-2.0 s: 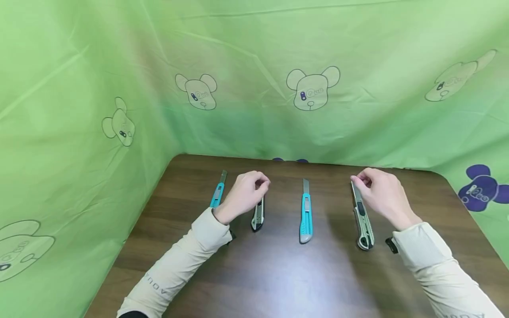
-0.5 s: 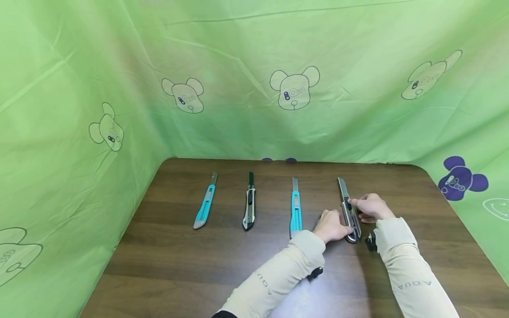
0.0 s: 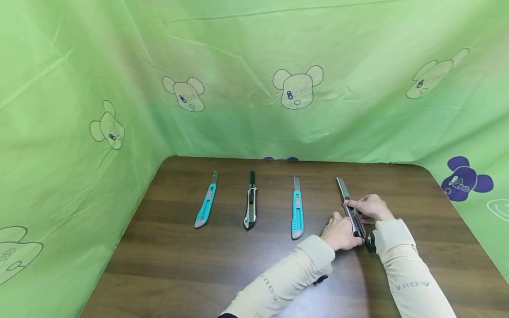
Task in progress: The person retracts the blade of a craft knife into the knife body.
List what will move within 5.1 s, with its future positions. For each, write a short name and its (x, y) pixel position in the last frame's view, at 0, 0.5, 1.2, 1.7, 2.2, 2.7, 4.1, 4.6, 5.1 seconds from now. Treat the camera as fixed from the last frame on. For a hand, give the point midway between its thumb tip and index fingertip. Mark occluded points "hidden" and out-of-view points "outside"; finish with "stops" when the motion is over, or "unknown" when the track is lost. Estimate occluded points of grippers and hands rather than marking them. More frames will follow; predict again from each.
large silver craft knife: (352, 214) (352, 214) (349, 207) (336, 198) (328, 195) (319, 199) stops
left hand: (364, 236) (362, 238) (359, 231) (347, 219) (342, 222) (333, 226) stops
right hand: (356, 207) (359, 207) (350, 201) (337, 188) (329, 183) (320, 185) stops

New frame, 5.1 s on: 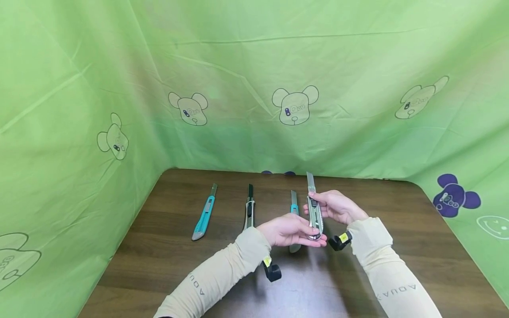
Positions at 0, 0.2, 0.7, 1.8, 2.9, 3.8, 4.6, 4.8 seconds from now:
left hand: (327, 234) (328, 234) (328, 234) (326, 234) (321, 240) stops
right hand: (314, 199) (314, 199) (314, 200) (314, 202) (309, 205) (305, 208) stops

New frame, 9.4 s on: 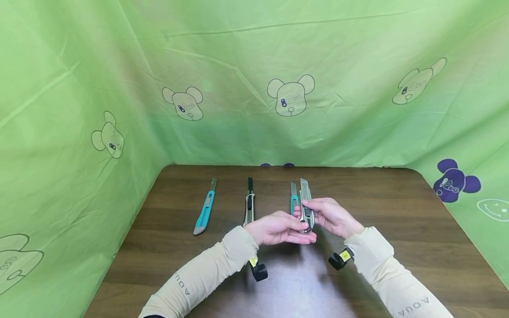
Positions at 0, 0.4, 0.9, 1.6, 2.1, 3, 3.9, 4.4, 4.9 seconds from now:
large silver craft knife: (307, 207) (307, 206) (308, 207) (307, 208) (306, 207) (306, 208) (307, 210) (309, 210) (320, 215)
left hand: (317, 229) (317, 228) (319, 230) (318, 231) (318, 232) (318, 231) (318, 237) (319, 242) (315, 241)
right hand: (305, 206) (306, 205) (307, 206) (306, 207) (307, 208) (306, 209) (310, 211) (315, 215) (326, 217)

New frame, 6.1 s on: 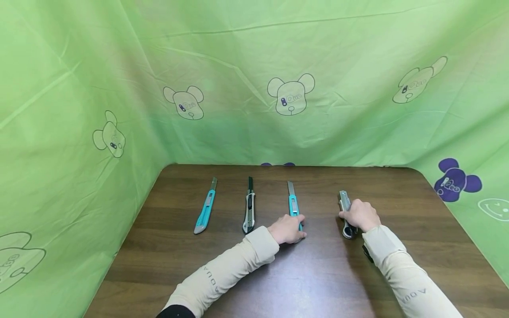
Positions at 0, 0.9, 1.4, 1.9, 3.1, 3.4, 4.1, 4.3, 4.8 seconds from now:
right hand: (353, 217) (324, 211) (304, 216) (302, 210) (298, 200) (296, 199) stops

